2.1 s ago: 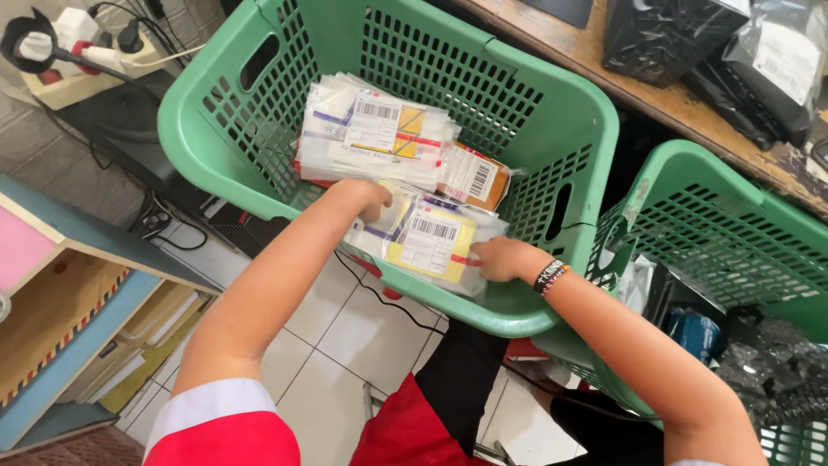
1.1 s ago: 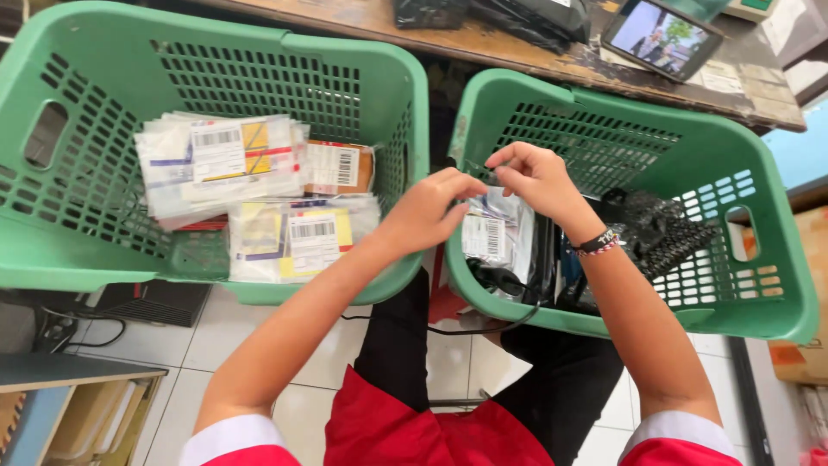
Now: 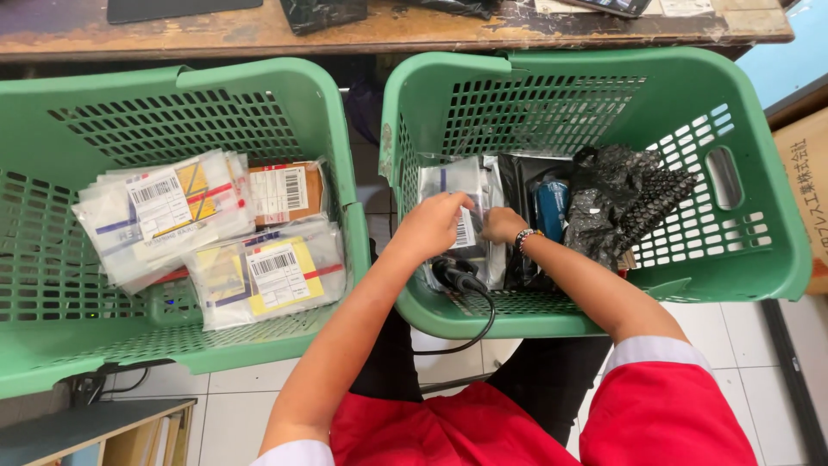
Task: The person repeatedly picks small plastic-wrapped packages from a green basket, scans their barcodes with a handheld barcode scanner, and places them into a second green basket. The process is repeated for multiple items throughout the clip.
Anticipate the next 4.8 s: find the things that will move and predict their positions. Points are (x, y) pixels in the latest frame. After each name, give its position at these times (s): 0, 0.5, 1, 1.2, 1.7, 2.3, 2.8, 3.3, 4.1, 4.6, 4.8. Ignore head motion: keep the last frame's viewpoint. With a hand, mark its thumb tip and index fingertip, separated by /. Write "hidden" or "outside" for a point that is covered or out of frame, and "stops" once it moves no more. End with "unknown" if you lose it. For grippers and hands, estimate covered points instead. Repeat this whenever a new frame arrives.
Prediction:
clear package with black and yellow contents: (459, 217) (491, 209) (506, 142) (496, 153) (446, 116) (443, 138) (450, 136) (402, 132) (403, 127) stops
black handheld barcode scanner: (457, 274) (457, 274) (457, 274) (457, 274) (457, 274) (459, 282) (476, 242) (552, 248) (511, 282) (510, 280) (505, 270)
left hand: (449, 219)/(467, 206) (470, 218)/(452, 155) (474, 198)/(397, 140) (490, 229)/(491, 182) (438, 186)/(439, 163) (437, 200)/(446, 186) (441, 198)/(447, 182) (411, 194)/(426, 180) stops
right hand: (482, 235)/(489, 232) (518, 196)/(519, 183) (590, 157)/(575, 151) (582, 160)/(576, 157) (528, 173)/(544, 151) (443, 293)/(447, 266) (468, 242)/(459, 222) (543, 272)/(540, 259) (491, 327)/(483, 266) (491, 323)/(482, 263) (491, 300)/(480, 247)

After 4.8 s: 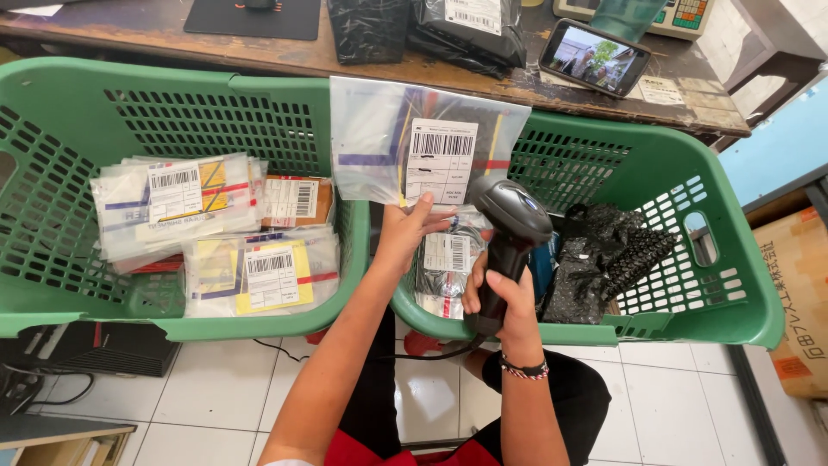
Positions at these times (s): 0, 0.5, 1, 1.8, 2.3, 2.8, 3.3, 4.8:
clear package with black and yellow contents: (426, 144) (414, 145) (432, 155) (423, 157) (447, 146) (395, 205) (279, 176) (275, 270)
black handheld barcode scanner: (507, 243) (470, 263) (452, 281) (451, 302) stops
left hand: (430, 193)/(440, 190) (422, 194)/(432, 187) (436, 202)/(448, 202) (435, 197)/(448, 196) (423, 196)/(413, 175) (324, 214)/(308, 172) (197, 183)/(195, 161) (289, 212)/(283, 194)
right hand: (493, 273)/(486, 235) (465, 269)/(467, 249) (443, 288)/(433, 279) (510, 185)/(486, 188) (513, 198)/(509, 185) (479, 224)/(473, 208) (350, 189)/(355, 151) (327, 191)/(318, 185)

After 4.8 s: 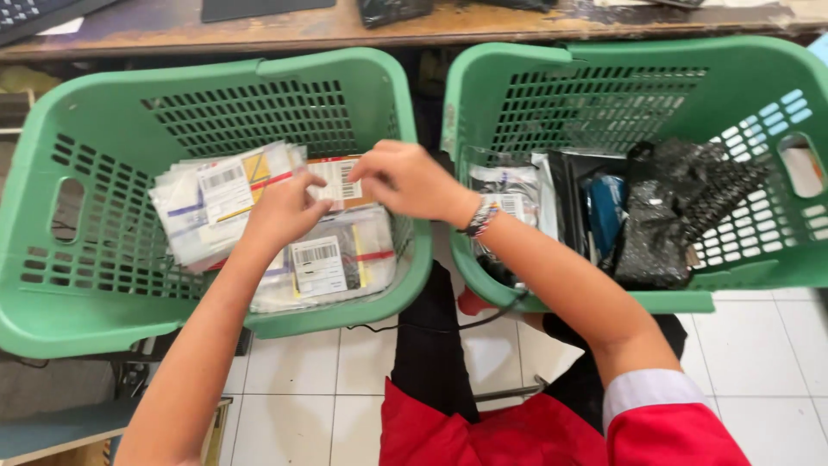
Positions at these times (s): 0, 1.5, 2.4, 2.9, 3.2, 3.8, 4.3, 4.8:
clear package with dark grey contents: (507, 205) (510, 205) (544, 159) (580, 202) (556, 187) (551, 184) (555, 177) (551, 148)
black handheld barcode scanner: (497, 269) (497, 269) (497, 269) (497, 269) (497, 269) (497, 269) (510, 278) (558, 251)
left hand: (330, 205)/(321, 186) (514, 227)/(515, 212) (528, 187)/(495, 129) (550, 175)/(510, 107) (521, 179)/(517, 156) (514, 170)/(518, 146) (518, 164)/(520, 147) (503, 151)/(496, 122)
right hand: (370, 184)/(359, 180) (530, 227)/(538, 232) (588, 166)/(598, 150) (614, 160)/(598, 151) (607, 157)/(601, 138) (505, 248)/(520, 257) (489, 282)/(492, 261) (558, 253)/(532, 212)

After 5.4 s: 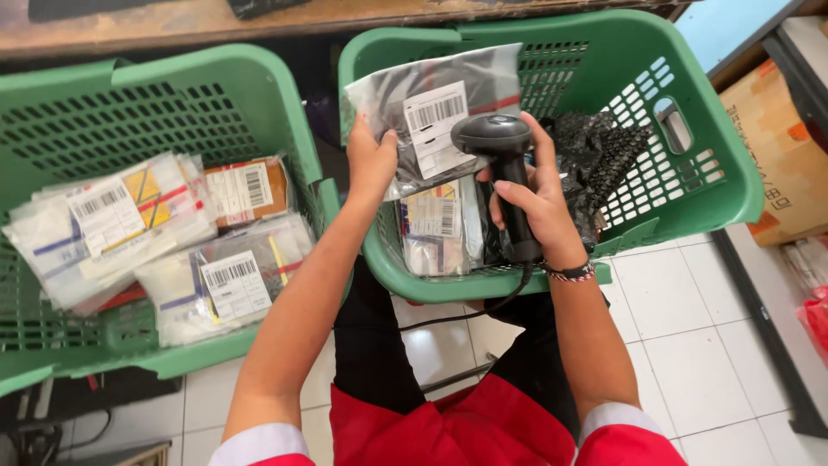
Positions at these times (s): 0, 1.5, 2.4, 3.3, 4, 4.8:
clear package with dark grey contents: (437, 119) (429, 118) (435, 101) (302, 178) (176, 210) (214, 262)
black handheld barcode scanner: (505, 171) (454, 235) (445, 247) stops
left hand: (391, 131)/(373, 101) (389, 125)/(375, 99) (391, 121)/(375, 88) (216, 202)/(201, 177) (94, 242)/(84, 223) (119, 263)/(117, 241)
right hand: (502, 187)/(525, 115) (445, 237)/(437, 213) (507, 155)/(548, 106) (386, 168)/(381, 162) (224, 182)/(207, 98) (264, 230)/(252, 206)

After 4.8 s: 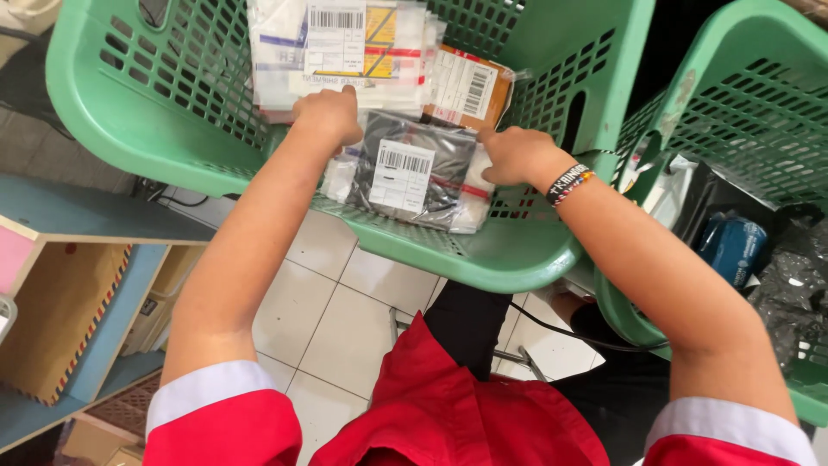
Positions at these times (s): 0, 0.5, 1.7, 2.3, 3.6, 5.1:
clear package with dark grey contents: (411, 172) (424, 193) stops
clear package with yellow triangle stickers: (654, 229) (654, 229) (655, 233) (649, 223) (808, 270) (814, 196)
left hand: (341, 130)/(343, 102) (481, 131)/(492, 101) (662, 239)/(694, 229) (670, 231)/(698, 222) (783, 255)/(790, 201) (763, 185)/(767, 160)
right hand: (490, 177)/(487, 140) (523, 118)/(511, 107) (641, 246)/(652, 245) (629, 243)/(638, 245) outside (655, 290)/(651, 265)

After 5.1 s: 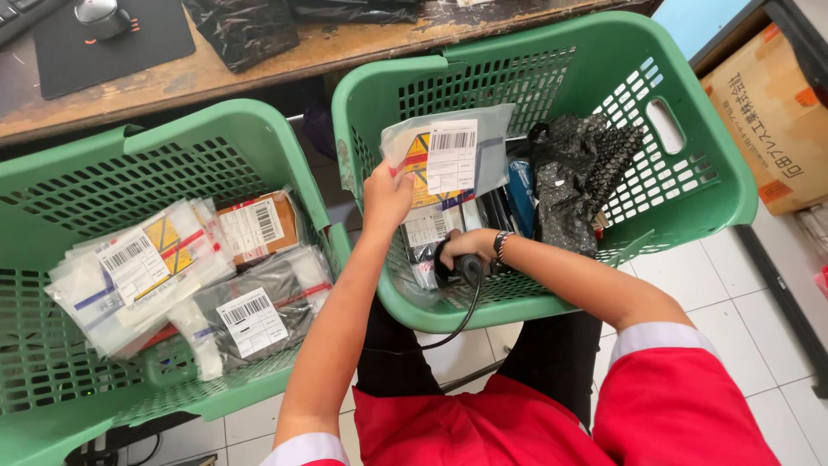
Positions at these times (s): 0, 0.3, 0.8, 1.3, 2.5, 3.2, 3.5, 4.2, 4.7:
clear package with yellow triangle stickers: (448, 155) (439, 128) (452, 145) (437, 162) (449, 164) (449, 164) (439, 154) (413, 141) (420, 150)
black handheld barcode scanner: (461, 261) (479, 239) (587, 216) (590, 198) (576, 286) (572, 298) (532, 271) (471, 281) (454, 297)
left hand: (409, 174)/(402, 158) (401, 162)/(394, 149) (420, 172)/(416, 150) (406, 188)/(400, 171) (406, 193)/(405, 170) (406, 192)/(404, 168) (400, 186)/(394, 166) (383, 183)/(374, 164) (370, 195)/(357, 168)
right hand: (449, 262)/(450, 242) (472, 244)/(465, 199) (549, 236)/(573, 157) (553, 215)/(527, 188) (544, 283)/(528, 253) (549, 284)/(533, 257) (514, 263)/(507, 225) (461, 258)/(455, 240) (539, 111)/(508, 99)

